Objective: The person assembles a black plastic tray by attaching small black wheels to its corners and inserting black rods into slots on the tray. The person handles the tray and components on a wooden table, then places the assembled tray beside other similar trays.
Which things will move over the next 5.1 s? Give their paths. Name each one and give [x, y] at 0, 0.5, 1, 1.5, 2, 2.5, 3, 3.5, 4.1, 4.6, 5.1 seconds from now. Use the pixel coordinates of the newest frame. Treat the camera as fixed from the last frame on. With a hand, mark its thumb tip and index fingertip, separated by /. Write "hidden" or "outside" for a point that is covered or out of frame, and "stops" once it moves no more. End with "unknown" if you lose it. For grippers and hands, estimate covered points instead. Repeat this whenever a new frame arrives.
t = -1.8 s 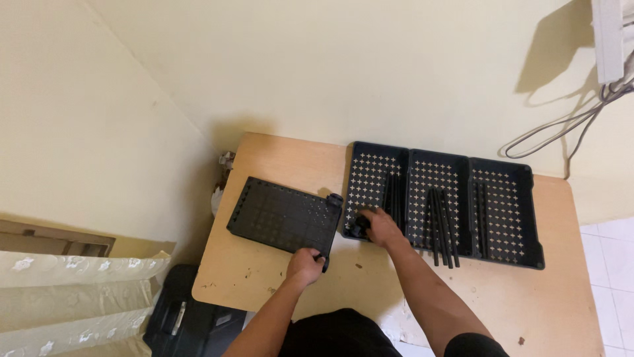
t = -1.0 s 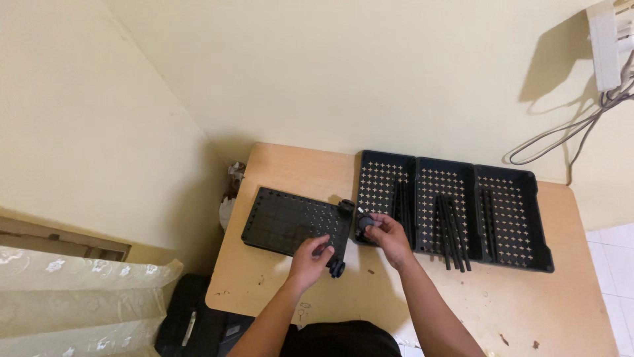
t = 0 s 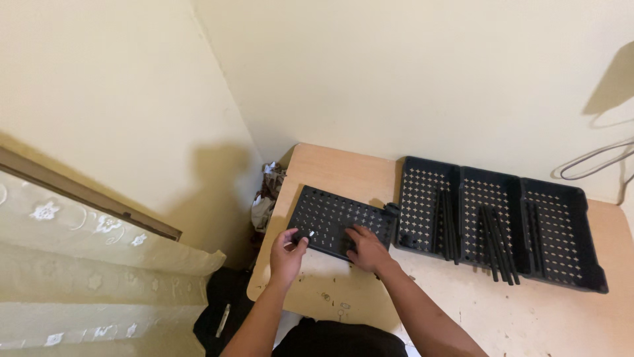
black perforated plastic tray with wheels: [340, 225] [338, 227] [339, 234] [340, 237] [342, 236] [341, 238] [343, 239] [345, 239] [345, 241] stops
small black caster wheel: [301, 237] [273, 245] [275, 247] [280, 248] [281, 253] [291, 257] [292, 259] [293, 260] [290, 259] [286, 263] [289, 274]
left hand: [306, 240]/[298, 231] [281, 249]/[271, 237] [283, 251]/[274, 239] [287, 253]/[281, 239] [289, 258]/[283, 242] [297, 260]/[295, 245] [296, 269]/[294, 245] [300, 271]/[296, 248] [295, 267]/[289, 248] [286, 271]/[288, 250] [291, 282]/[284, 260]
right hand: [350, 254]/[348, 228] [354, 254]/[346, 240] [355, 262]/[349, 247] [349, 262]/[337, 245] [350, 261]/[338, 245] [351, 261]/[338, 246] [352, 259]/[340, 246] [342, 259]/[343, 245] [344, 258]/[346, 248] [342, 263]/[342, 253] [349, 265]/[345, 257]

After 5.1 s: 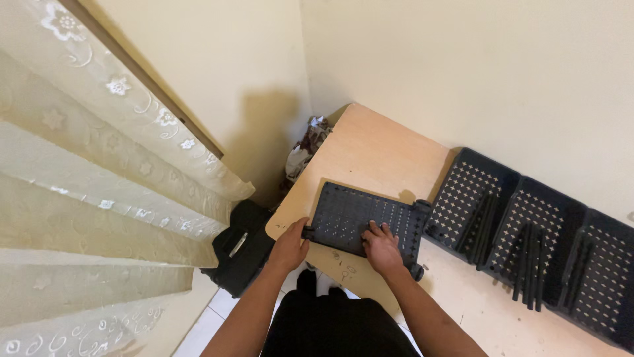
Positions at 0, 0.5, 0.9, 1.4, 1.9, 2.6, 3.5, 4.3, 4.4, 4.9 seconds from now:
small black caster wheel: [307, 233] [308, 239] [309, 239] [312, 237] [316, 241] [317, 248] [304, 246] [305, 239] [307, 239] [315, 240]
left hand: [307, 241]/[306, 219] [308, 248]/[308, 226] [309, 247]/[310, 227] [314, 245]/[310, 224] [317, 250]/[313, 224] [322, 258]/[318, 239] [307, 255]/[302, 236] [310, 246]/[302, 225] [311, 246]/[305, 227] [317, 248]/[316, 229]
right hand: [366, 245]/[364, 236] [368, 249]/[363, 239] [369, 252]/[363, 241] [359, 254]/[361, 230] [350, 258]/[347, 234] stops

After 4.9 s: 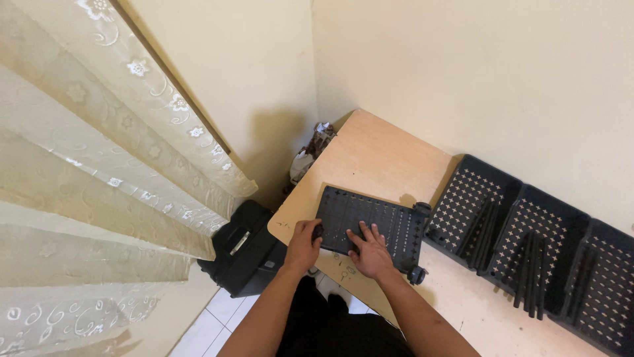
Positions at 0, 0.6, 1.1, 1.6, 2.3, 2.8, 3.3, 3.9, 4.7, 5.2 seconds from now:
small black caster wheel: [317, 232] [317, 242] [306, 240] [306, 234] [318, 234] [317, 244] [305, 239] [308, 230] [315, 237] [308, 242]
left hand: [319, 240]/[318, 222] [322, 246]/[322, 237] [311, 249]/[304, 231] [302, 243]/[303, 224] [314, 244]/[318, 224] [321, 249]/[322, 235] [307, 248]/[302, 228] [309, 236]/[307, 219] [319, 240]/[319, 225] [311, 240]/[310, 228]

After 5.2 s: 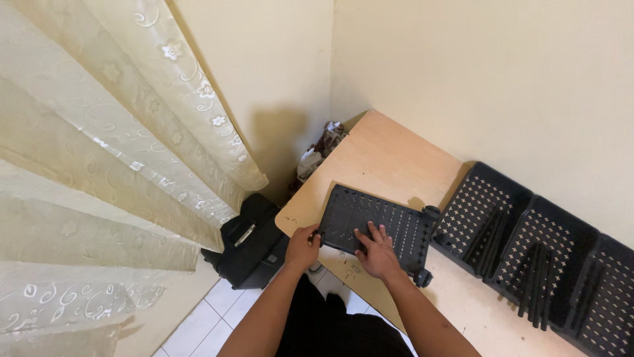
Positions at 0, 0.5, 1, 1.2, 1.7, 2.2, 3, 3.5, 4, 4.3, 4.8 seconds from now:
left hand: [319, 236]/[318, 224] [318, 234]/[314, 229] [318, 233]/[313, 233] [318, 233]/[310, 229] [317, 232]/[311, 227] [318, 233]/[314, 230] [312, 232]/[313, 227] [313, 233]/[314, 228] [315, 234]/[314, 230] [318, 235]/[312, 233] [321, 236]/[313, 239]

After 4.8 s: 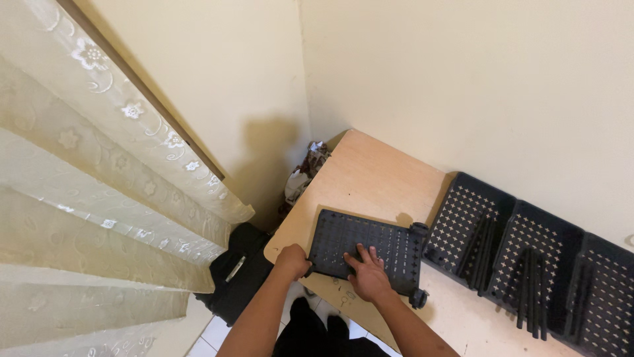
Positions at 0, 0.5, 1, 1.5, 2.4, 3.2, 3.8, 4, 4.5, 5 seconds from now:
small black caster wheel: [307, 268] [308, 267] [309, 265] [309, 264] [308, 265] [311, 254] [306, 252] [306, 253] [306, 253] [311, 252]
left hand: [310, 265]/[302, 268] [308, 264]/[303, 259] [310, 262]/[303, 259] [310, 263]/[307, 259] [311, 263]/[306, 258] [313, 254]/[310, 247] [309, 248]/[309, 246] [320, 245]/[311, 233] [373, 263]/[359, 254] [375, 280]/[345, 276]
right hand: [350, 278]/[346, 255] [351, 276]/[346, 253] [351, 275]/[346, 253] [351, 275]/[346, 254] [349, 278]/[346, 255] [351, 273]/[349, 251] [398, 252]/[400, 241] [438, 256]/[443, 247] [448, 259]/[453, 246] [436, 245]/[437, 228]

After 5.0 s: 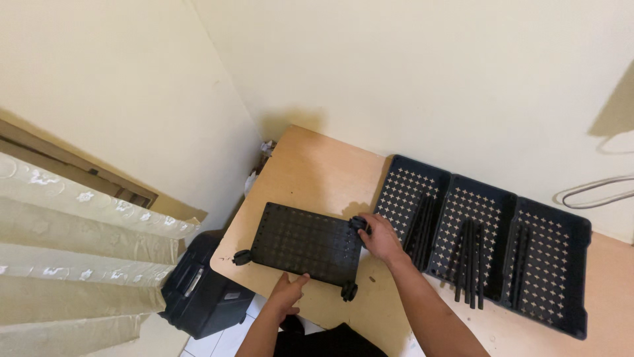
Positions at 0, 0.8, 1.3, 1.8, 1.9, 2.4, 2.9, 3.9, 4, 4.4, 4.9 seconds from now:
black perforated plastic tray with wheels: [306, 244] [298, 241] [295, 236] [296, 235] [297, 233] [307, 229] [309, 228] [307, 231] stops
small black caster wheel: [242, 257] [233, 242] [239, 204] [260, 185] [261, 182] [294, 168] [299, 166] [305, 169] [305, 169] [301, 165] [299, 165]
left hand: [307, 274]/[284, 274] [298, 261]/[278, 265] [281, 244]/[278, 242] [278, 236]/[285, 243] [278, 232]/[285, 239] [271, 217]/[280, 224] [261, 231]/[273, 242] [250, 278]/[256, 279] [260, 282]/[267, 287] [282, 274]/[280, 278] [276, 268]/[283, 273]
right hand: [361, 232]/[362, 215] [353, 239]/[352, 221] [337, 263]/[344, 247] [330, 260]/[340, 257] [333, 261]/[340, 260] [326, 276]/[338, 272] [335, 261]/[343, 260] [356, 230]/[358, 235] [356, 222]/[357, 219] [349, 202]/[352, 188] [336, 199]/[343, 181]

